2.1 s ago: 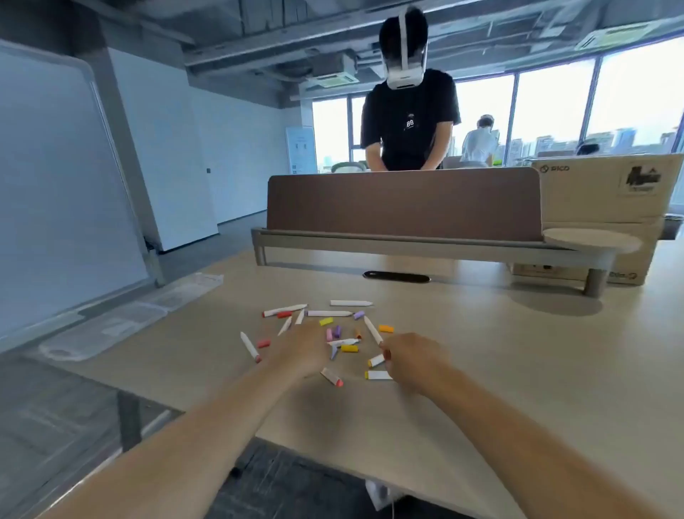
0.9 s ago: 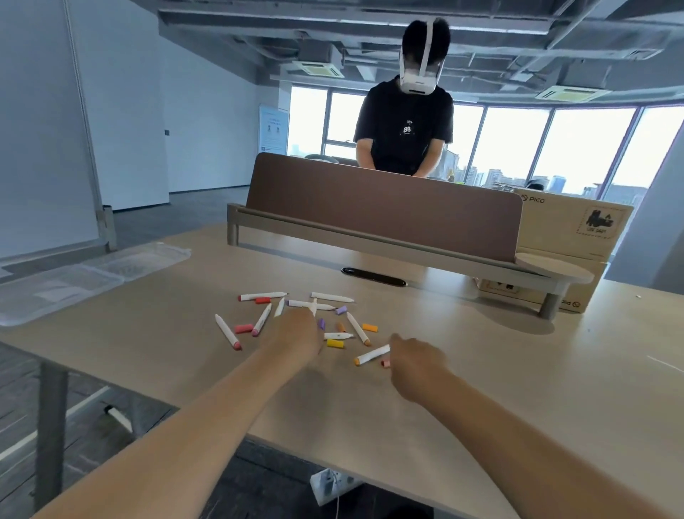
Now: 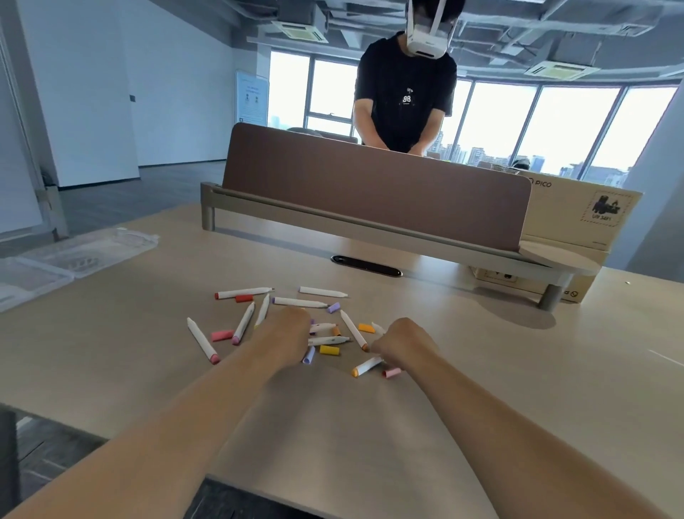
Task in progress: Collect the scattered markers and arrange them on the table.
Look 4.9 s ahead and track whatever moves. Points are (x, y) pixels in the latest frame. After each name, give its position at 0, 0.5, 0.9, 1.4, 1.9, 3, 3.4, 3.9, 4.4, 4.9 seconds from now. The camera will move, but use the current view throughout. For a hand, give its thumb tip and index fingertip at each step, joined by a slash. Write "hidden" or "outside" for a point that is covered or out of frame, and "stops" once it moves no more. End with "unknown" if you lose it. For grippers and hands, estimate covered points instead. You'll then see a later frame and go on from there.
white marker with coral end: (320, 327) (287, 343) (260, 356) stops
white marker with orange end: (370, 365) (371, 361) (364, 292) hidden hidden hidden hidden hidden hidden hidden
white marker with tan end: (354, 330) (354, 330) (354, 330) (350, 329) (349, 272) hidden hidden hidden hidden hidden
white marker with purple end: (299, 303) (299, 303) (299, 303) (299, 303) (307, 301) (266, 285) hidden hidden hidden hidden
white marker with lavender end: (324, 292) (324, 292) (324, 292) (324, 292) (324, 292) (307, 302) hidden hidden hidden hidden
bunch of white markers: (328, 340) (312, 310) (303, 289) (298, 284) (302, 283) (266, 269) (255, 281) (260, 291) (229, 274) (200, 284)
bunch of white markers: (379, 330) (368, 327) (363, 291) (342, 312) (348, 272) (299, 277) (296, 267) (297, 263) (269, 275) (253, 286)
left hand: (304, 342)/(310, 332) (298, 328)/(296, 325) (291, 305)/(296, 295) (282, 302)/(284, 292) (295, 292)/(292, 291) (258, 282)/(250, 283) (244, 295)/(236, 298) (248, 303)/(247, 305) (229, 293)/(221, 299) (189, 307)/(188, 317)
right hand: (369, 346)/(385, 354) (374, 343)/(375, 350) (366, 313)/(367, 315) (353, 318)/(348, 319) (349, 288)/(352, 290) (305, 290)/(309, 288) (303, 285)/(305, 284) (293, 276)/(297, 282) (269, 293)/(273, 292) (257, 305)/(260, 304)

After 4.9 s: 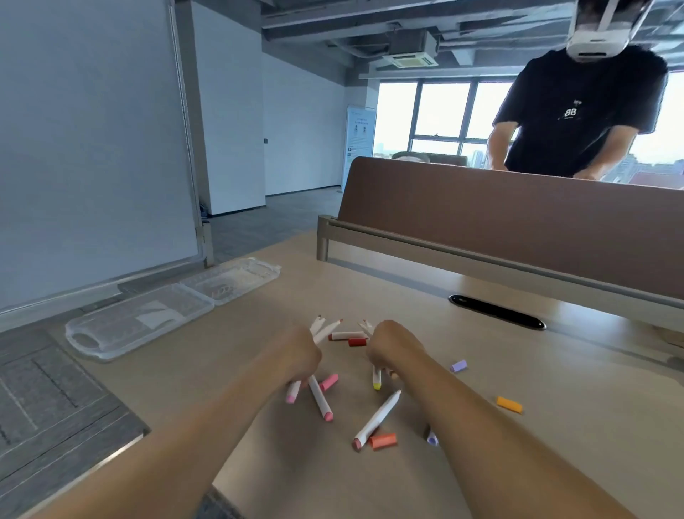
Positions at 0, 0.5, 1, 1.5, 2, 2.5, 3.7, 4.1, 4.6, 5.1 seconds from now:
white marker with coral end: (377, 419) (377, 419) (377, 419) (377, 420) (390, 346) (395, 334) hidden hidden hidden hidden
white marker with yellow end: (376, 372) (395, 363) (404, 409) (393, 409) (399, 351) (400, 337) hidden hidden hidden hidden
white marker with red end: (348, 335) (348, 335) (348, 335) (348, 335) (348, 335) (369, 332) hidden hidden hidden hidden
white marker with rose end: (320, 397) (320, 397) (317, 422) (303, 409) hidden hidden hidden hidden hidden hidden
bunch of white markers: (320, 332) (325, 350) (332, 359) (314, 349) (341, 310) (357, 323) (616, 420) outside outside outside
bunch of white markers: (370, 333) (386, 327) (383, 358) (378, 366) (401, 329) (402, 323) (638, 433) outside outside outside
left hand: (307, 353)/(306, 363) (306, 378)/(309, 392) (325, 372)/(315, 379) (314, 374)/(308, 374) (331, 326)/(330, 316) (344, 327)/(346, 323) outside/(661, 463) outside outside outside
right hand: (373, 355)/(378, 356) (386, 356)/(393, 365) (395, 391)/(399, 399) (378, 392)/(381, 400) (389, 331)/(391, 336) (394, 321)/(395, 321) outside outside outside outside

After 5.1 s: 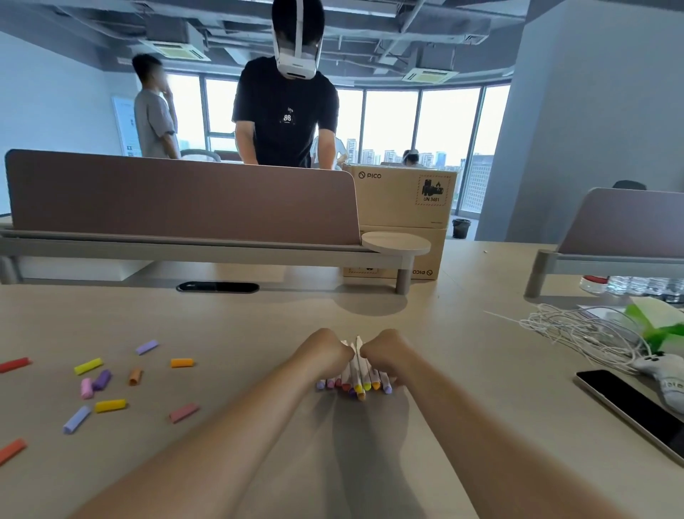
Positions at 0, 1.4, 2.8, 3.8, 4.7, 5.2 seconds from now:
golden yellow marker cap: (110, 406) (125, 406) hidden hidden hidden hidden
left hand: (346, 349)/(333, 361) (101, 398)/(99, 391) (49, 367)/(58, 355) (88, 382)/(66, 385) (37, 390)/(32, 400) (4, 410)/(2, 413)
right hand: (369, 353)/(369, 360) (171, 363)/(177, 357) (140, 350)/(145, 353) (122, 354)/(129, 352) (103, 380)/(112, 374) (84, 396)/(92, 392)

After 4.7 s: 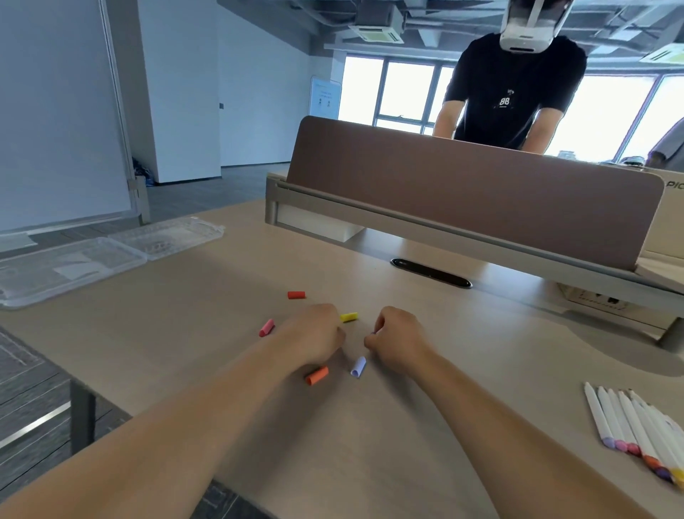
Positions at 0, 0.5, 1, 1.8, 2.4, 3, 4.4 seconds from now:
left hand: (334, 328)/(327, 334) (325, 339)/(318, 340) (332, 362)/(320, 353) (267, 318)/(270, 308) (281, 312)/(288, 297) (290, 302)/(298, 292) (677, 508)/outside
right hand: (372, 337)/(378, 334) (368, 348)/(379, 349) (346, 360)/(359, 356) (328, 326)/(322, 317) (356, 316)/(348, 300) (342, 307)/(346, 306) outside

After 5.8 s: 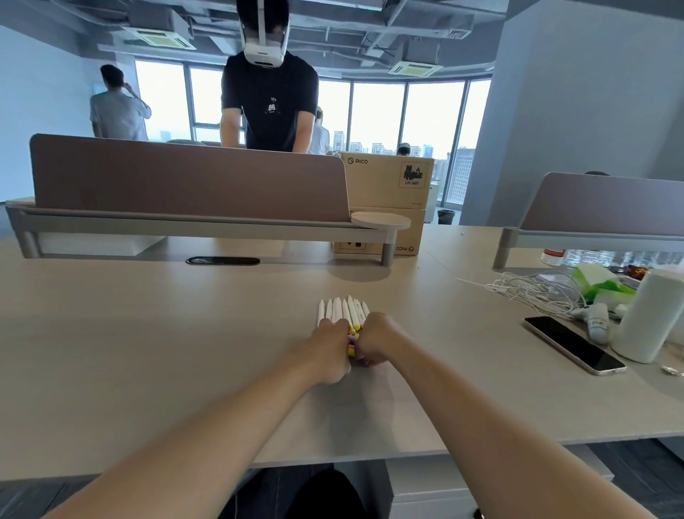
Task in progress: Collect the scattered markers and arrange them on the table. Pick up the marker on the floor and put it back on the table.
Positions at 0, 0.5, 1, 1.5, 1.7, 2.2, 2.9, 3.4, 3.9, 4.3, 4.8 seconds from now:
left hand: (345, 360)/(344, 337) (353, 356)/(347, 336) (274, 301)/(278, 296) (184, 359)/(188, 361) (60, 442)/(68, 439) unknown
right hand: (357, 356)/(361, 358) (369, 352)/(367, 350) (307, 304)/(302, 312) (224, 348)/(217, 354) (126, 398)/(117, 411) outside unknown

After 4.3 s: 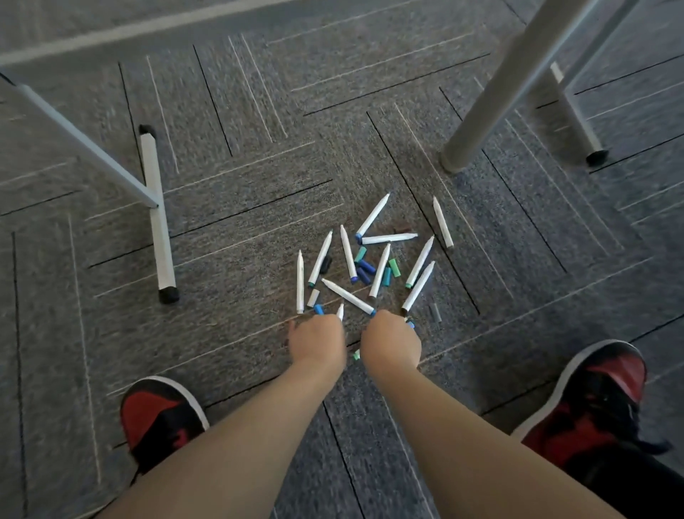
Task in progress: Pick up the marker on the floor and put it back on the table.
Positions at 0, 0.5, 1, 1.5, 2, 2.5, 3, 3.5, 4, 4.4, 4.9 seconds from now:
bunch of white markers: (339, 315) (314, 304) (299, 263) (291, 243) (313, 241) (319, 249) (372, 230) (403, 239) (420, 250) (423, 246) (393, 251)
bunch of white markers: (359, 353) (381, 312) (337, 281) (339, 259) (344, 233) (346, 234) (430, 241) (438, 262) (465, 250) (458, 249) (441, 243)
white marker with brown end: (300, 281) (300, 281) (299, 264) (289, 244) hidden hidden hidden hidden hidden hidden hidden
white marker with blue end: (348, 296) (348, 296) (335, 288) (337, 268) hidden hidden hidden hidden hidden hidden hidden
white marker with navy end: (348, 254) (348, 254) (348, 254) (348, 254) (346, 236) hidden hidden hidden hidden hidden hidden
white marker with green end: (420, 262) (420, 262) (420, 262) (420, 262) (420, 262) (420, 262) (420, 262) (420, 262) (426, 249) (431, 243) (400, 250)
white marker with black end: (418, 288) (418, 288) (418, 288) (418, 288) (418, 288) (418, 288) (418, 288) (418, 288) (418, 288) (443, 291) (436, 286)
left hand: (324, 337)/(327, 335) (322, 319)/(313, 322) (298, 283)/(293, 278) (296, 253)/(285, 257) (307, 260)/(302, 244) (320, 262)/(310, 263) (373, 236)/(363, 238) (400, 245)/(394, 251) (421, 260)/(407, 260) (423, 259)/(412, 261) (386, 262)/(380, 260)
right hand: (382, 333)/(380, 331) (382, 338)/(390, 318) (358, 300)/(352, 285) (346, 270)/(350, 266) (354, 249)/(353, 243) (343, 247)/(350, 251) (427, 253)/(424, 258) (422, 275)/(432, 281) (455, 258)/(457, 264) (447, 260)/(452, 264) (432, 248)/(433, 256)

